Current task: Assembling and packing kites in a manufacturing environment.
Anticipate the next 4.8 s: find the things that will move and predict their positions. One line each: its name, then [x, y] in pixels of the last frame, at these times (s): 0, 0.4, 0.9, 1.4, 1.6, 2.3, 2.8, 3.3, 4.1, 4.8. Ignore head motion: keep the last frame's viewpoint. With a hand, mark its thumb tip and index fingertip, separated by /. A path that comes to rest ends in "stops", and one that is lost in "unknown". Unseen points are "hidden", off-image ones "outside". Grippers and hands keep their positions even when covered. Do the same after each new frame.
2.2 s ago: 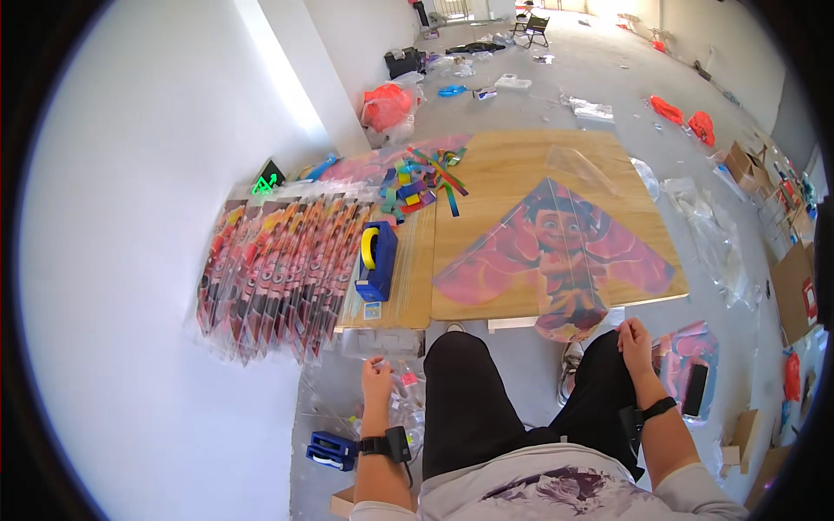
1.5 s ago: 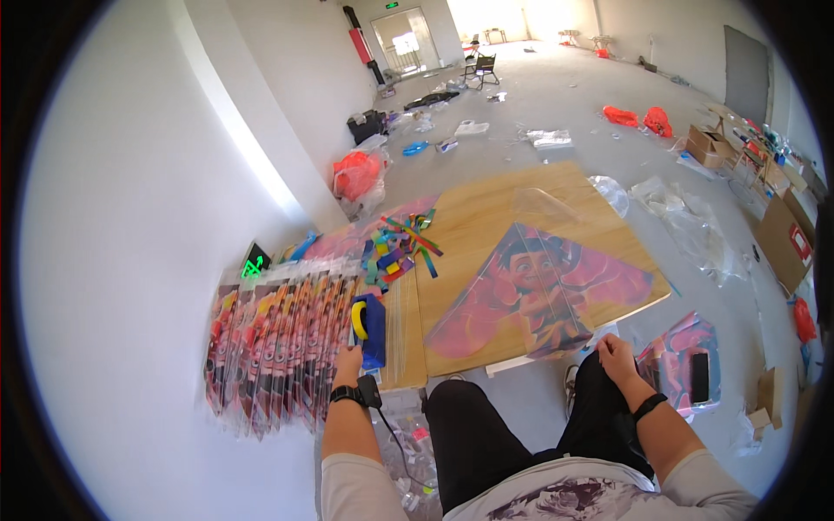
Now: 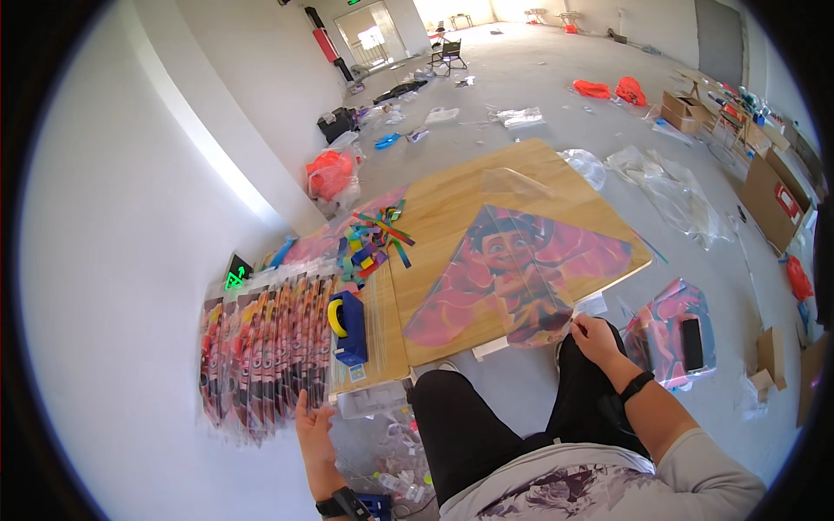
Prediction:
long strip of clear tape: [326, 367] [322, 400] [339, 421] [356, 418] [362, 416] [430, 363] [532, 337] [530, 349] [485, 288] [448, 267]
left hand: [324, 408]/[303, 392] [305, 464]/[303, 443] [353, 496]/[337, 482] [381, 492]/[365, 479] [387, 490]/[377, 478] [404, 444]/[402, 438] [436, 398]/[429, 387] [427, 396]/[423, 394] [406, 366]/[400, 367] [413, 335]/[407, 335]
right hand: [572, 327]/[575, 330] [581, 325]/[585, 328] [461, 342]/[466, 340] [349, 351]/[357, 359] [351, 354]/[360, 358] [470, 279]/[472, 273] [652, 259]/[648, 242] [643, 256]/[649, 256] [561, 209]/[561, 201] [489, 206]/[493, 207]

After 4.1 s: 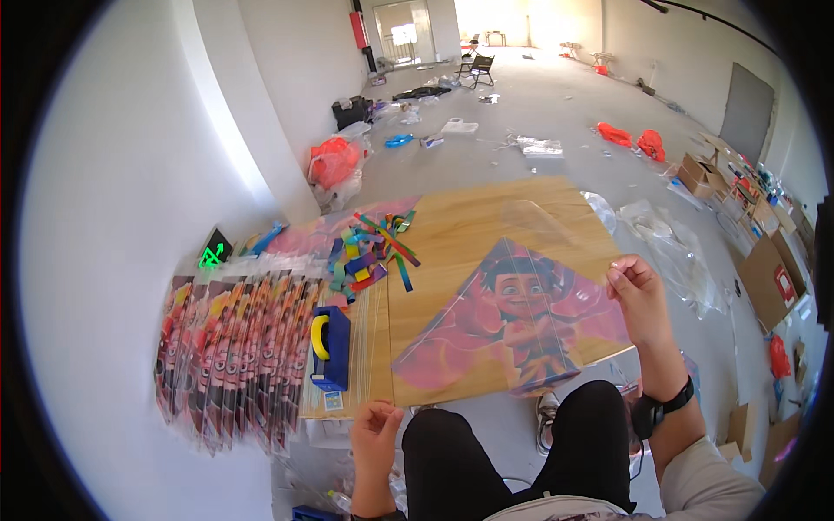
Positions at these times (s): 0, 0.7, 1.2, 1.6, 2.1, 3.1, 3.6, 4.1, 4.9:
long strip of clear tape: [511, 346] [457, 302] [450, 312] [448, 314] [446, 315] [443, 321] stops
left hand: [399, 412]/[391, 411] [403, 368]/[397, 366] [401, 368]/[386, 357] [400, 364]/[384, 355] [396, 368]/[392, 371] [396, 372]/[383, 364] [398, 372]/[385, 363] stops
right hand: [610, 275]/[612, 266] [514, 243]/[517, 245] [502, 256]/[505, 247] [494, 262]/[494, 251] [491, 262]/[493, 259] [488, 269]/[490, 268] stops

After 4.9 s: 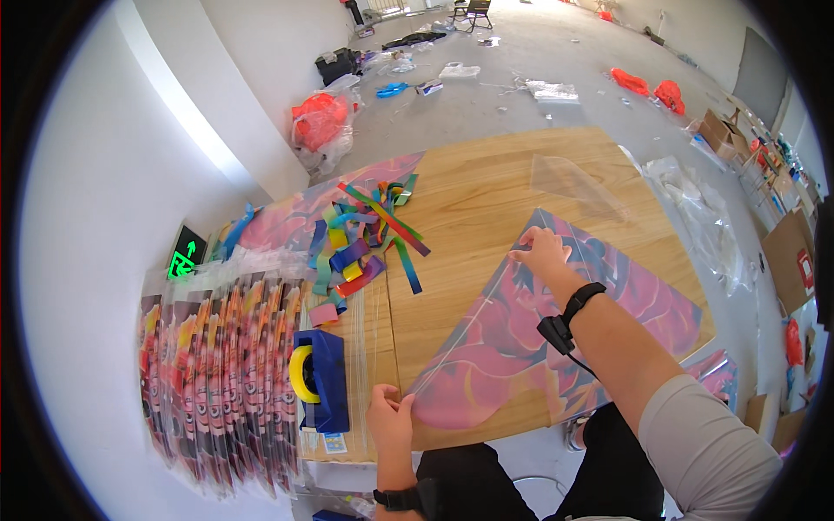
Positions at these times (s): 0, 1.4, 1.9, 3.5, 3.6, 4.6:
left hand: [411, 399]/[394, 392] [431, 432]/[421, 408] [439, 428]/[420, 395] stops
right hand: [513, 255]/[523, 246] [521, 245]/[529, 244] [458, 360]/[455, 356] [486, 313]/[480, 313] [487, 311]/[481, 311] [497, 295]/[496, 294]

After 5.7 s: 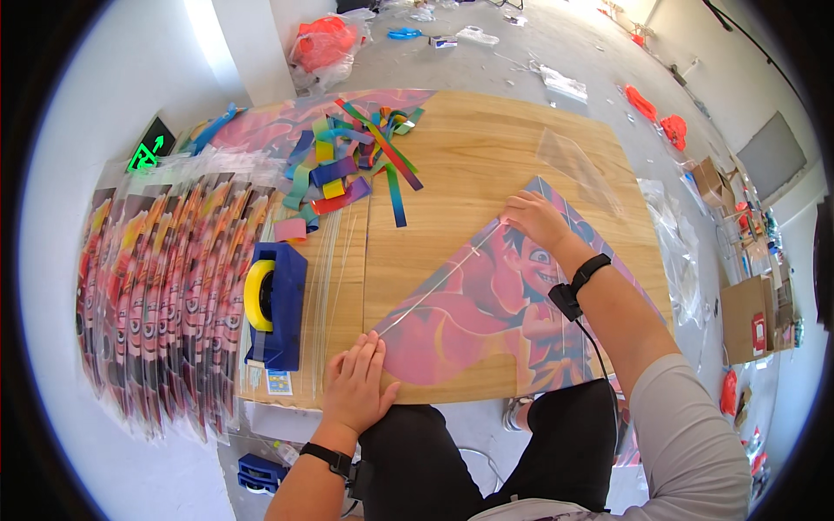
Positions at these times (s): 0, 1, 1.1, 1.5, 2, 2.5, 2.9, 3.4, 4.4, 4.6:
right hand: [507, 223]/[507, 222] [587, 391]/[582, 382] [589, 408]/[584, 402] [589, 407]/[585, 404] [590, 407]/[587, 406] [593, 409]/[589, 408] [584, 407]/[582, 405] [588, 405]/[585, 404] [595, 399]/[590, 397] [596, 396]/[590, 396]

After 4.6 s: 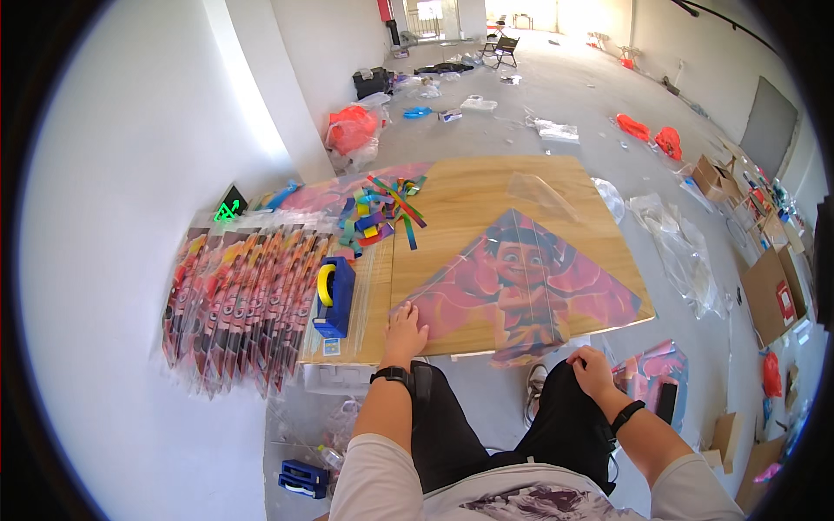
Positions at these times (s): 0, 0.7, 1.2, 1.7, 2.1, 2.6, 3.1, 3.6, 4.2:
short piece of clear tape: hidden hidden hidden [308, 328] [316, 337] [305, 331] [423, 372] [526, 419] [520, 409]
left hand: [424, 329]/[411, 308] [308, 323]/[300, 317] [310, 304]/[321, 316] [302, 323]/[309, 334] [318, 339]/[319, 349] [310, 343]/[302, 341] [410, 398]/[411, 361] [507, 456]/[528, 419] [514, 412]/[512, 396]
right hand: [576, 361]/[571, 361] [580, 357]/[575, 358] [571, 358]/[567, 359] [576, 359]/[572, 359] [576, 359]/[571, 359] [580, 359]/[575, 360] [550, 362]/[544, 355] [537, 420]/[533, 414] [526, 423]/[525, 411]

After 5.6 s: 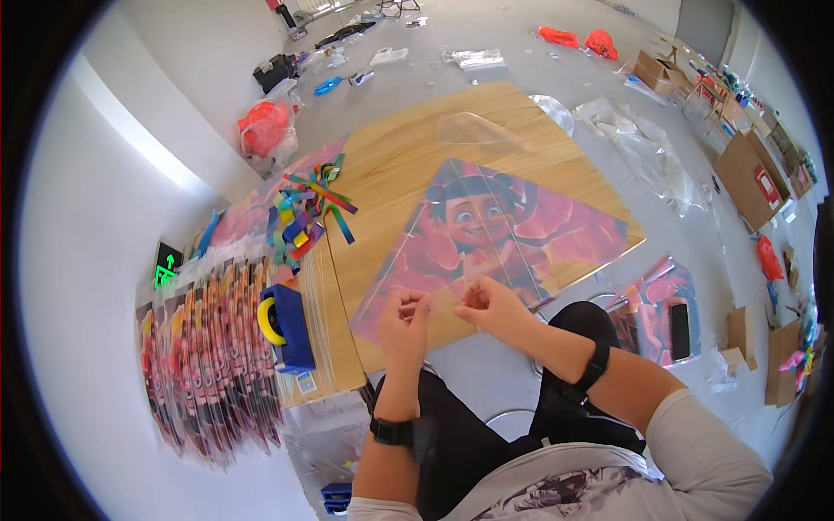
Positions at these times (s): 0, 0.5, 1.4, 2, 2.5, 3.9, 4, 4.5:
short piece of clear tape: [443, 307] [417, 245] [415, 246] [409, 243] [409, 243] hidden hidden hidden
left hand: [428, 300]/[423, 298] [407, 245]/[401, 250] [404, 243]/[397, 250] [385, 246]/[383, 244] [406, 263]/[419, 250] unknown
right hand: [459, 313]/[468, 306] [425, 251]/[438, 247] [424, 252]/[433, 243] [426, 255]/[438, 255] [536, 326]/[557, 330] unknown

